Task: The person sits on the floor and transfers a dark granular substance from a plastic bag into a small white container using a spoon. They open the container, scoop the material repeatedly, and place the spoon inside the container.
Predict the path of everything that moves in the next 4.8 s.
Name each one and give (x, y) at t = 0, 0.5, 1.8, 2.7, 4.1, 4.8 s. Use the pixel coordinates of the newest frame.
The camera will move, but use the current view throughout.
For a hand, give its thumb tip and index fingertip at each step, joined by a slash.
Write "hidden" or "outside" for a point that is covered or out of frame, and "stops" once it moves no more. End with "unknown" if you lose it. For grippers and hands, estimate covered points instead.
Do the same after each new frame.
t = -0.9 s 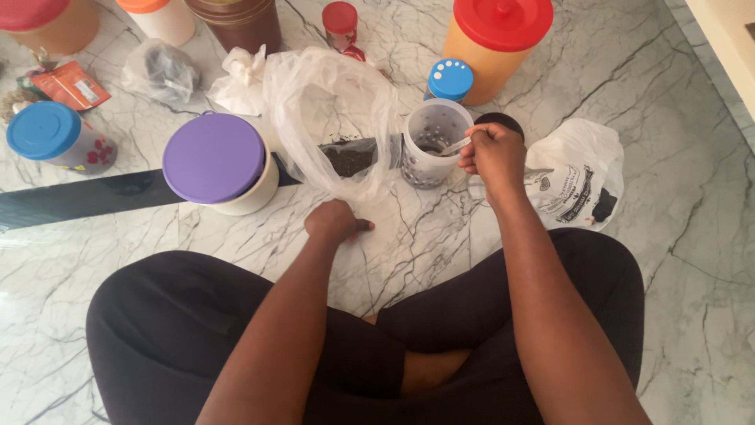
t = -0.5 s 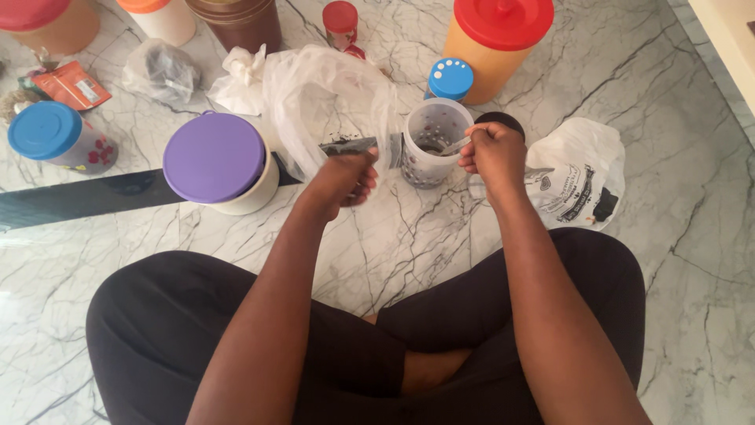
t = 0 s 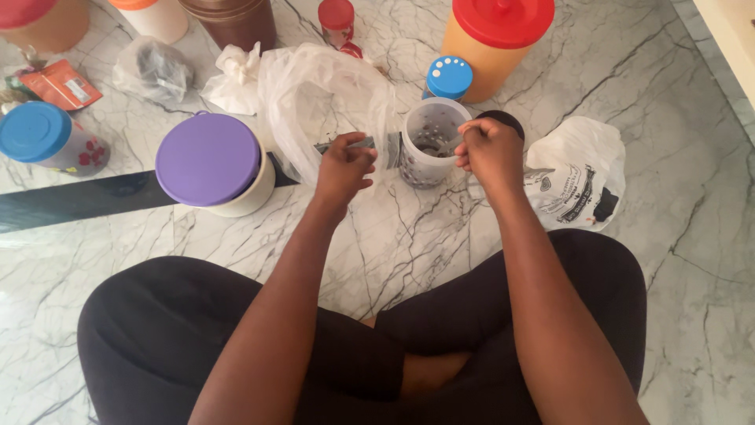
small metal spoon: (452, 146) (440, 165) (444, 154) (439, 150) (457, 123) (385, 146)
left hand: (372, 153)/(364, 140) (397, 171)/(396, 162) (422, 181)/(413, 147) (425, 176)/(412, 142) (374, 154)/(375, 136) (322, 126)/(325, 109)
right hand: (471, 130)/(458, 132) (447, 154)/(443, 156) (451, 157)/(444, 154) (457, 153)/(447, 144) (506, 130)/(498, 123) (409, 154)/(403, 143)

